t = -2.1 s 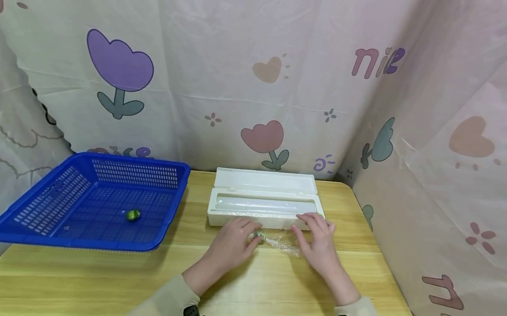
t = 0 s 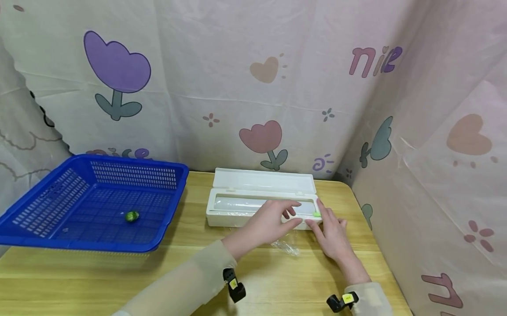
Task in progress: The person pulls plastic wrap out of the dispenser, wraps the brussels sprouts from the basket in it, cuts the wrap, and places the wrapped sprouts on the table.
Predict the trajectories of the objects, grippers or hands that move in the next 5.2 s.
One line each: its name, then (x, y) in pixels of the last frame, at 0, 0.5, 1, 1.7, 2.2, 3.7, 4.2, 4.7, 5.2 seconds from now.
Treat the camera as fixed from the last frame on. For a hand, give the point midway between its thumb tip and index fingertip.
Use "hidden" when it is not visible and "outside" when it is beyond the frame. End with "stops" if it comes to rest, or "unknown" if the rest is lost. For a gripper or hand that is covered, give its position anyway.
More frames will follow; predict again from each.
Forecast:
sheet of clear plastic wrap: (283, 244) (283, 244) (283, 244) (283, 244) (283, 244) (283, 244) (283, 244) (283, 244) (258, 235)
left hand: (298, 214) (312, 211) (317, 214) (315, 216) (297, 217) (220, 213) (206, 212) (217, 212) (220, 218)
right hand: (309, 211) (310, 211) (312, 212) (311, 211) (311, 212) (311, 212) (310, 212) (310, 212) (300, 221)

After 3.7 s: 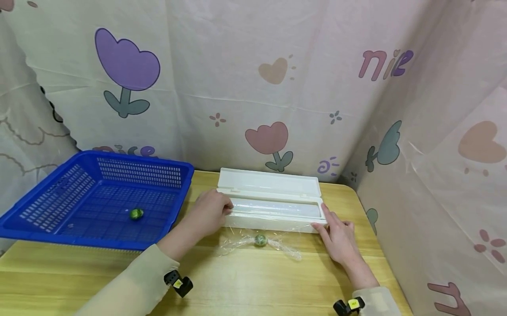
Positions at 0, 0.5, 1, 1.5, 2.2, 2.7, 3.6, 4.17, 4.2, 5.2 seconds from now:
sheet of clear plastic wrap: (262, 238) (262, 238) (262, 238) (263, 237) (263, 238) (264, 241) (264, 246) (263, 252) (263, 252) (260, 247)
left hand: (225, 213) (210, 212) (222, 212) (225, 218) (217, 220) (227, 234) (220, 259) (221, 262) (220, 262) (256, 245)
right hand: (315, 215) (315, 215) (314, 215) (305, 224) (307, 231) (309, 241) (304, 262) (300, 268) (301, 267) (255, 247)

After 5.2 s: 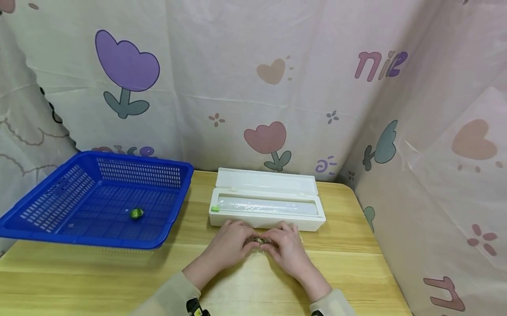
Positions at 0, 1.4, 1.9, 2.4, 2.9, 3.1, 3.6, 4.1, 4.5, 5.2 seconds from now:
brussels sprout in plastic wrap: (260, 241) (259, 244) (260, 244) (258, 252) (262, 262) (262, 265) (262, 262) (262, 261) stops
sheet of clear plastic wrap: (260, 246) (259, 246) (259, 246) (257, 254) (261, 270) (259, 271) (260, 252) (261, 249) (263, 249) (267, 252)
left hand: (255, 244) (254, 248) (254, 248) (256, 257) (257, 264) (258, 266) (256, 266) (257, 263) (257, 266) (257, 253)
right hand: (254, 245) (254, 247) (252, 249) (253, 254) (262, 270) (260, 273) (260, 267) (261, 259) (258, 263) (259, 258)

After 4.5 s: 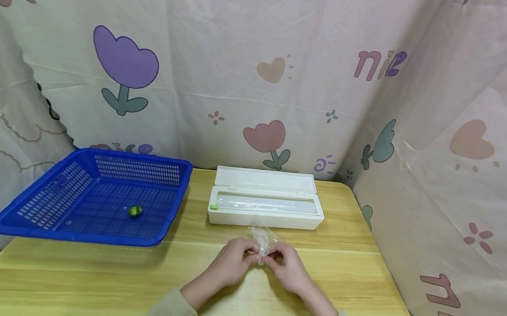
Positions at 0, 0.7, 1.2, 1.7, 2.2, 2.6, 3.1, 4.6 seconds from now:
sheet of clear plastic wrap: (262, 248) (266, 250) (264, 251) (264, 252) (263, 253) (260, 257) (260, 259) (264, 255)
left hand: (255, 263) (255, 251) (251, 253) (253, 246) (251, 251) (255, 262) (256, 265) (260, 259)

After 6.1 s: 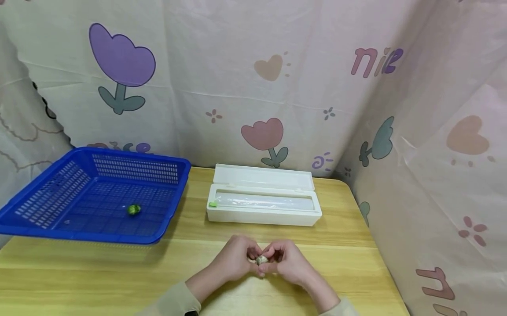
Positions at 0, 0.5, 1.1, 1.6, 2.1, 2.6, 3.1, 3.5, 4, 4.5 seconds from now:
brussels sprout in plastic wrap: (261, 260) (264, 261) (260, 259) (256, 263) (257, 261) (260, 251) (261, 251) (264, 247) stops
sheet of clear plastic wrap: (261, 260) (264, 261) (260, 259) (256, 263) (257, 261) (260, 251) (261, 251) (264, 247) stops
left hand: (260, 271) (259, 266) (255, 252) (253, 258) (254, 259) (260, 256) (259, 257) (261, 249) stops
right hand: (256, 269) (256, 271) (253, 259) (247, 271) (249, 271) (254, 261) (256, 258) (260, 254) (255, 258) (258, 254)

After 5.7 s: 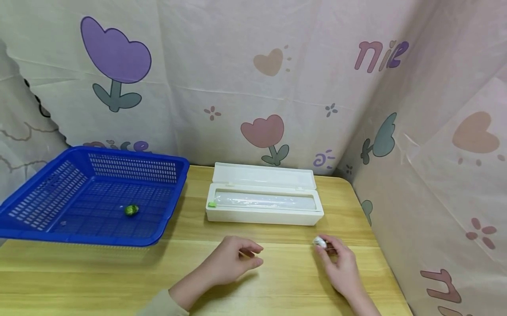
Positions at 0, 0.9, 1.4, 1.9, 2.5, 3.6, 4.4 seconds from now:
brussels sprout in plastic wrap: (320, 242) (355, 239) (357, 239) (359, 242) (358, 243) hidden hidden
sheet of clear plastic wrap: (320, 242) (355, 239) (357, 239) (359, 242) (358, 243) hidden hidden
left hand: (259, 260) (248, 257) (246, 257) (247, 257) (246, 251) (229, 209) (232, 201)
right hand: (314, 245) (353, 241) (354, 239) (352, 241) (353, 239) (323, 218) (300, 204)

